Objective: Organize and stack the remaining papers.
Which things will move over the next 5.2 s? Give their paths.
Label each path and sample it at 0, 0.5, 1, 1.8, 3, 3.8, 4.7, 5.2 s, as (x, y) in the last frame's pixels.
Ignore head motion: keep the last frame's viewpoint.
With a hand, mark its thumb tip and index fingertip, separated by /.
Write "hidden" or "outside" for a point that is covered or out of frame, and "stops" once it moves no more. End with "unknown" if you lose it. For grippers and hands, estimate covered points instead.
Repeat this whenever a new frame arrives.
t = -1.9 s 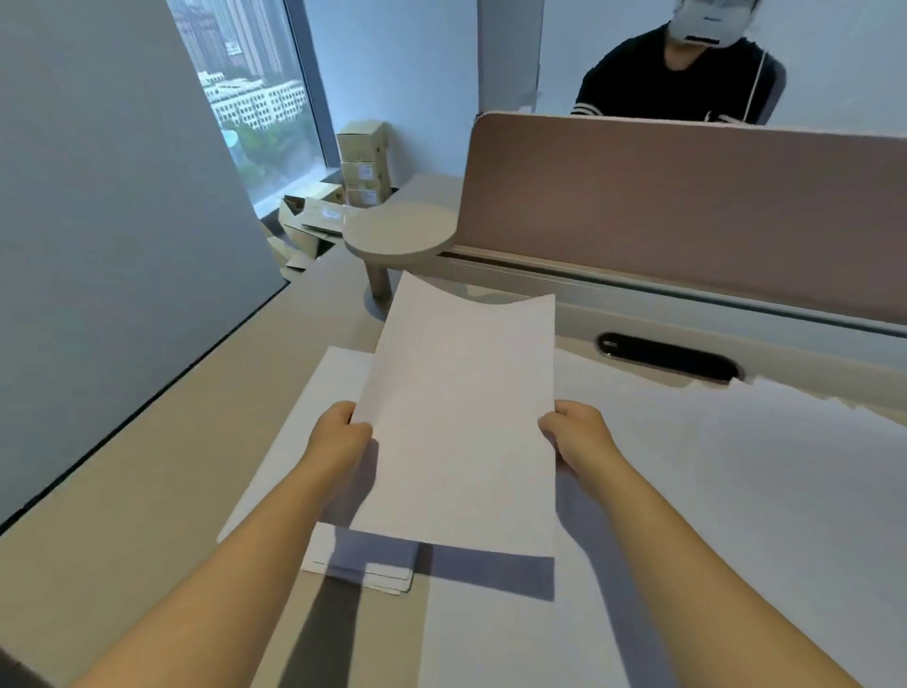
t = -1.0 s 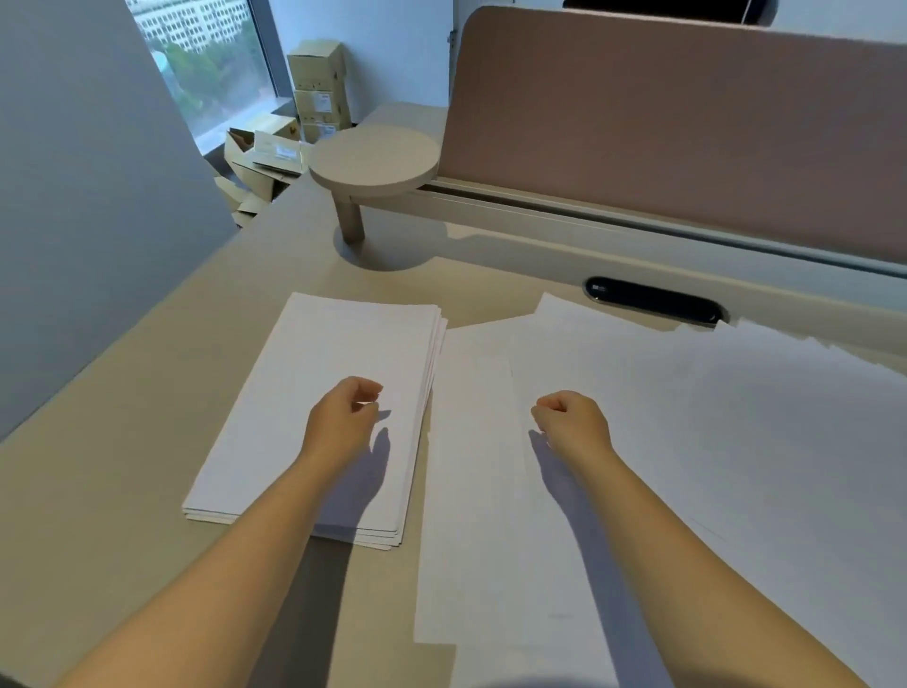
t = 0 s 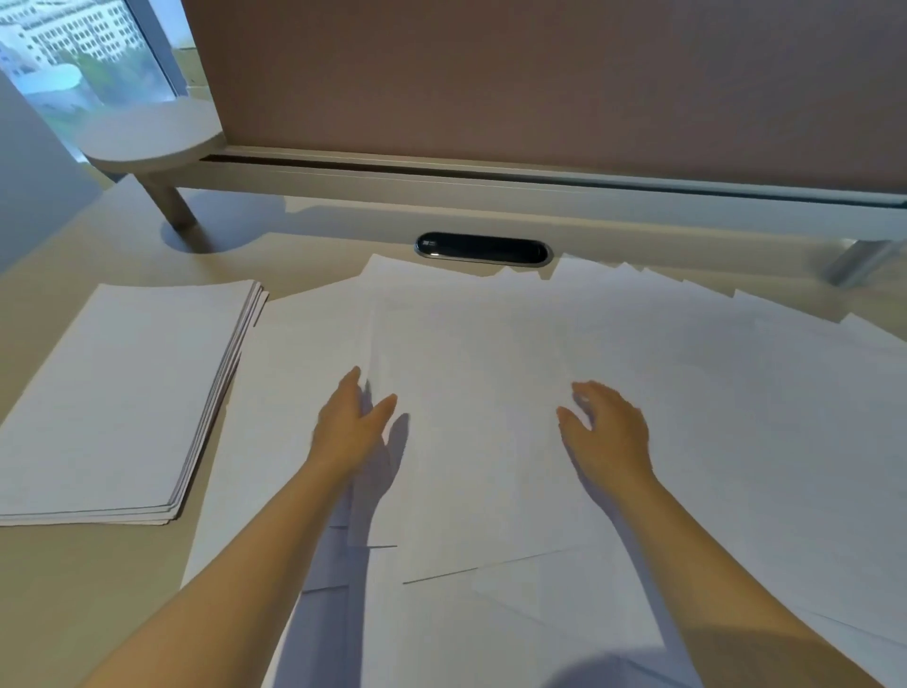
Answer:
bunch of white paper sheets: (475, 433) (472, 427) (473, 429) (427, 404) (664, 459) (607, 430) (549, 447) (530, 443)
left hand: (389, 392)/(352, 366) (407, 405)/(379, 384) (359, 416)/(355, 409) (328, 427)/(326, 432) (552, 418)/(494, 408) (529, 434)/(525, 433) (454, 455)/(444, 445) (439, 456)/(444, 462)
right hand: (559, 402)/(575, 377) (561, 421)/(593, 396) (597, 442)/(652, 417) (513, 428)/(504, 413) (804, 454)/(854, 442) (687, 426)/(699, 378) (657, 418)/(658, 412) (621, 397)/(631, 413)

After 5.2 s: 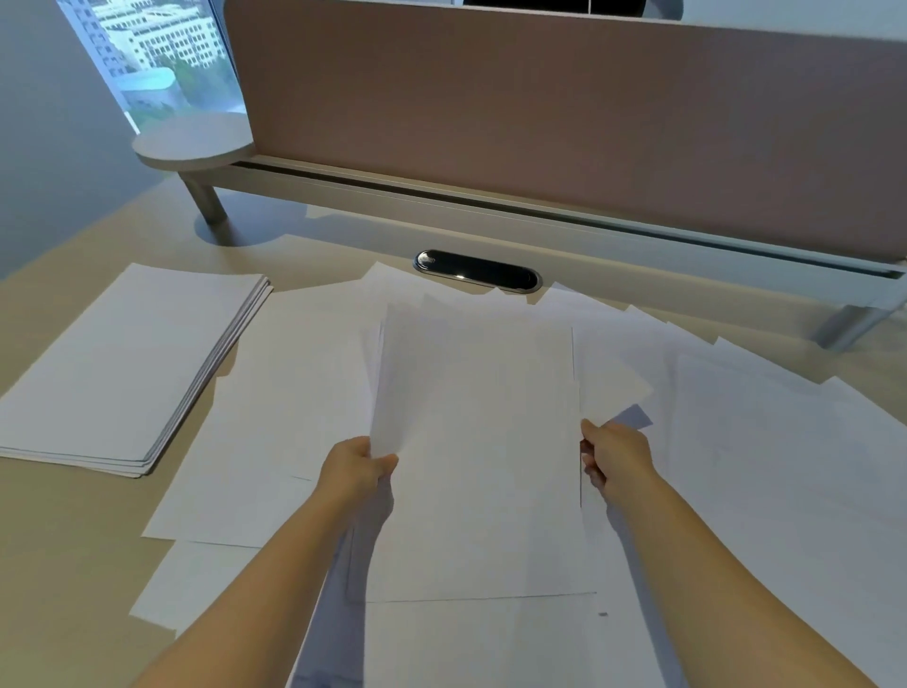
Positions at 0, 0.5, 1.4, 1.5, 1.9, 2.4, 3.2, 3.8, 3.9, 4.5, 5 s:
bunch of white paper sheets: (479, 457) (434, 427) (504, 458) (509, 437) (515, 294) (496, 240) (507, 347) (517, 345) (518, 339) (493, 333) (489, 344)
left hand: (391, 456)/(393, 462) (325, 397)/(321, 397) (405, 464)/(421, 454) (404, 455)/(421, 440) (404, 260)/(415, 232) (371, 249)/(364, 199) (406, 249)/(377, 217) (349, 142)/(384, 180) (405, 186)/(398, 196) (426, 324)/(415, 292) (424, 338)/(422, 308)
right hand: (578, 426)/(582, 443) (578, 422)/(579, 433) (571, 466)/(564, 454) (579, 440)/(573, 420) (621, 260)/(619, 232) (616, 232)/(622, 199) (607, 262)/(615, 229) (604, 275)/(620, 238) (598, 285)/(611, 252) (572, 302)/(579, 290) (648, 222)/(677, 142)

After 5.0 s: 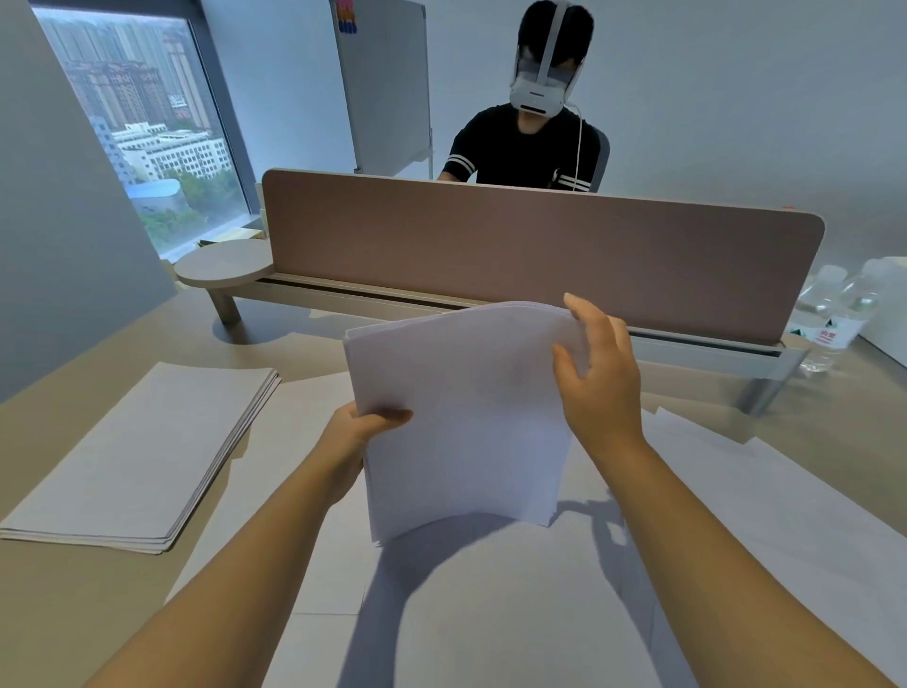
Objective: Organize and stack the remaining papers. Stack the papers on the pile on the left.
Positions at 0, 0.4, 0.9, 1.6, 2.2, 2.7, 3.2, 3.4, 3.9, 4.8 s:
bunch of white paper sheets: (462, 418) (461, 415) (475, 414) (489, 409) (288, 405) (166, 448) (155, 448) stops
bunch of white paper sheets: hidden hidden hidden hidden hidden hidden hidden hidden (419, 483) (391, 465)
left hand: (413, 416)/(411, 394) (402, 415)/(404, 399) (421, 448)/(413, 423) (438, 481)/(425, 460) (190, 426)/(202, 418) (70, 451)/(94, 438) (159, 431)/(163, 414) (234, 437)/(238, 423) (344, 472)/(316, 455) (309, 474)/(311, 471)
right hand: (559, 333)/(571, 284) (549, 338)/(560, 296) (518, 437)/(525, 423) (524, 462)/(537, 449) (349, 416)/(339, 416) (217, 452)/(212, 451) (288, 460)/(280, 453) (366, 460)/(355, 467) (501, 499)/(554, 493) (474, 460)/(469, 477)

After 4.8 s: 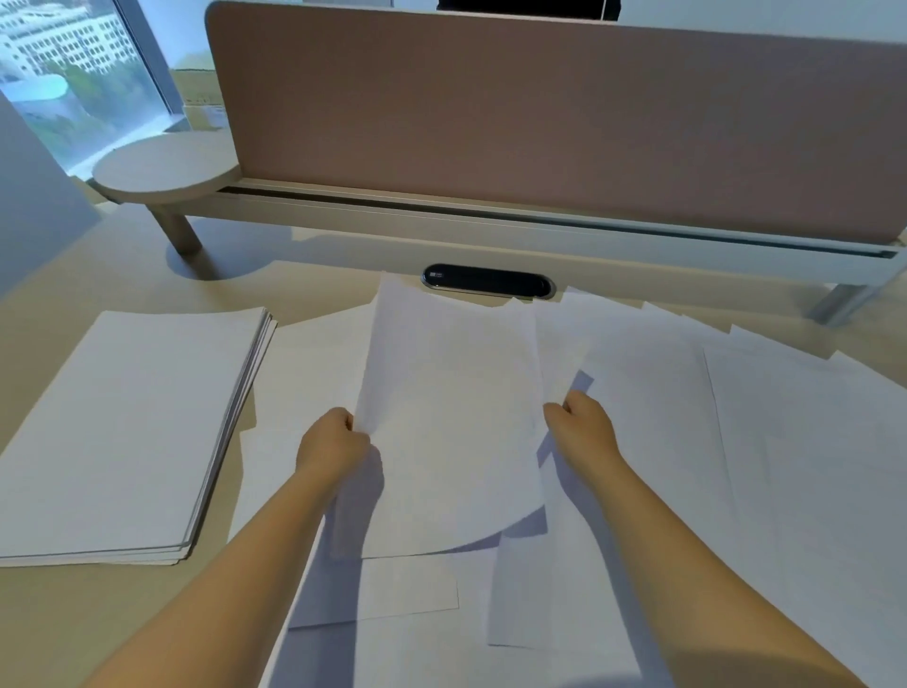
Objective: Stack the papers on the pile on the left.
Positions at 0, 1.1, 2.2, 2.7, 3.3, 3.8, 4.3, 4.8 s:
bunch of white paper sheets: (451, 423) (458, 472) (722, 511) (751, 541) (690, 489) (713, 495) (771, 530) (853, 471)
left hand: (345, 441)/(351, 439) (393, 455)/(377, 454) (609, 473)/(610, 480) (623, 472)/(554, 450) (613, 443)/(563, 419) (631, 444)/(594, 446) (692, 518)/(685, 498) (759, 468)/(712, 459)
right hand: (552, 408)/(552, 430) (529, 466)/(565, 446) (819, 494)/(811, 477) (904, 551)/outside (840, 484)/(865, 461) (809, 477)/(827, 462) (860, 535)/(839, 528) outside

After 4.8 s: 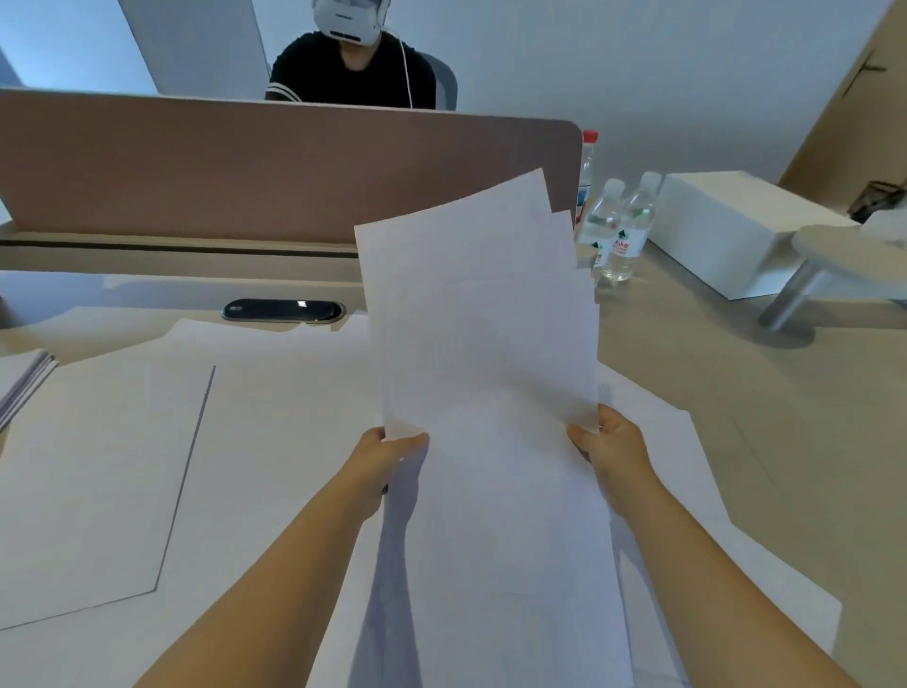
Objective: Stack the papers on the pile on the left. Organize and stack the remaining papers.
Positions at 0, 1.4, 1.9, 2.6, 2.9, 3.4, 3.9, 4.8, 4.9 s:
bunch of white paper sheets: (493, 426) (428, 369) (427, 368) (419, 366) (319, 358) (59, 426) outside outside outside
left hand: (422, 433)/(408, 433) (366, 327)/(336, 298) (359, 356)/(354, 334) (349, 376)/(347, 363) (193, 377)/(204, 379) outside outside (36, 487)/(12, 483) (35, 493)/(3, 486)
right hand: (567, 429)/(562, 404) (482, 330)/(490, 313) (476, 352)/(479, 325) (458, 358)/(464, 340) (357, 335)/(355, 317) (79, 393)/(50, 393) outside (188, 449)/(213, 434) (186, 463)/(178, 456)

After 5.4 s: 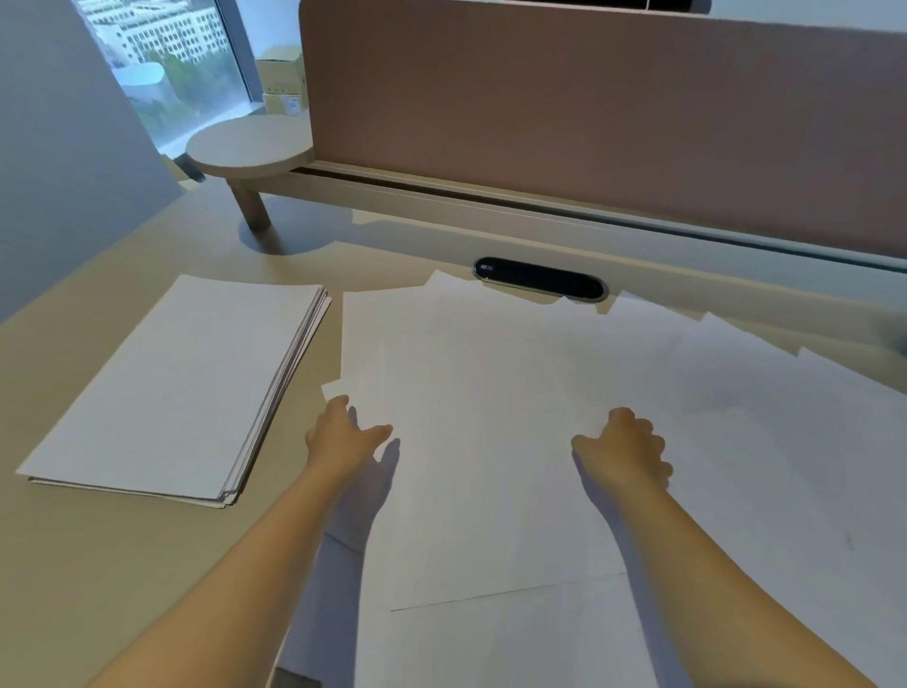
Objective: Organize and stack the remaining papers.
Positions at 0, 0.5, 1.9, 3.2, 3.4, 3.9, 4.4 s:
loose white paper sheets: (479, 451) (489, 468) (600, 534) (581, 475) (583, 473) (568, 480) (526, 484)
left hand: (386, 421)/(342, 393) (389, 435)/(350, 424) (533, 480)/(476, 478) (538, 411)/(491, 384) (507, 407)/(455, 395) (476, 432)/(427, 431) (407, 485)/(414, 478)
right hand: (584, 440)/(610, 420) (602, 452)/(636, 438) (729, 557)/(758, 532) (676, 462)/(707, 402) (687, 441)/(732, 412) (660, 449)/(686, 424) (627, 480)/(635, 479)

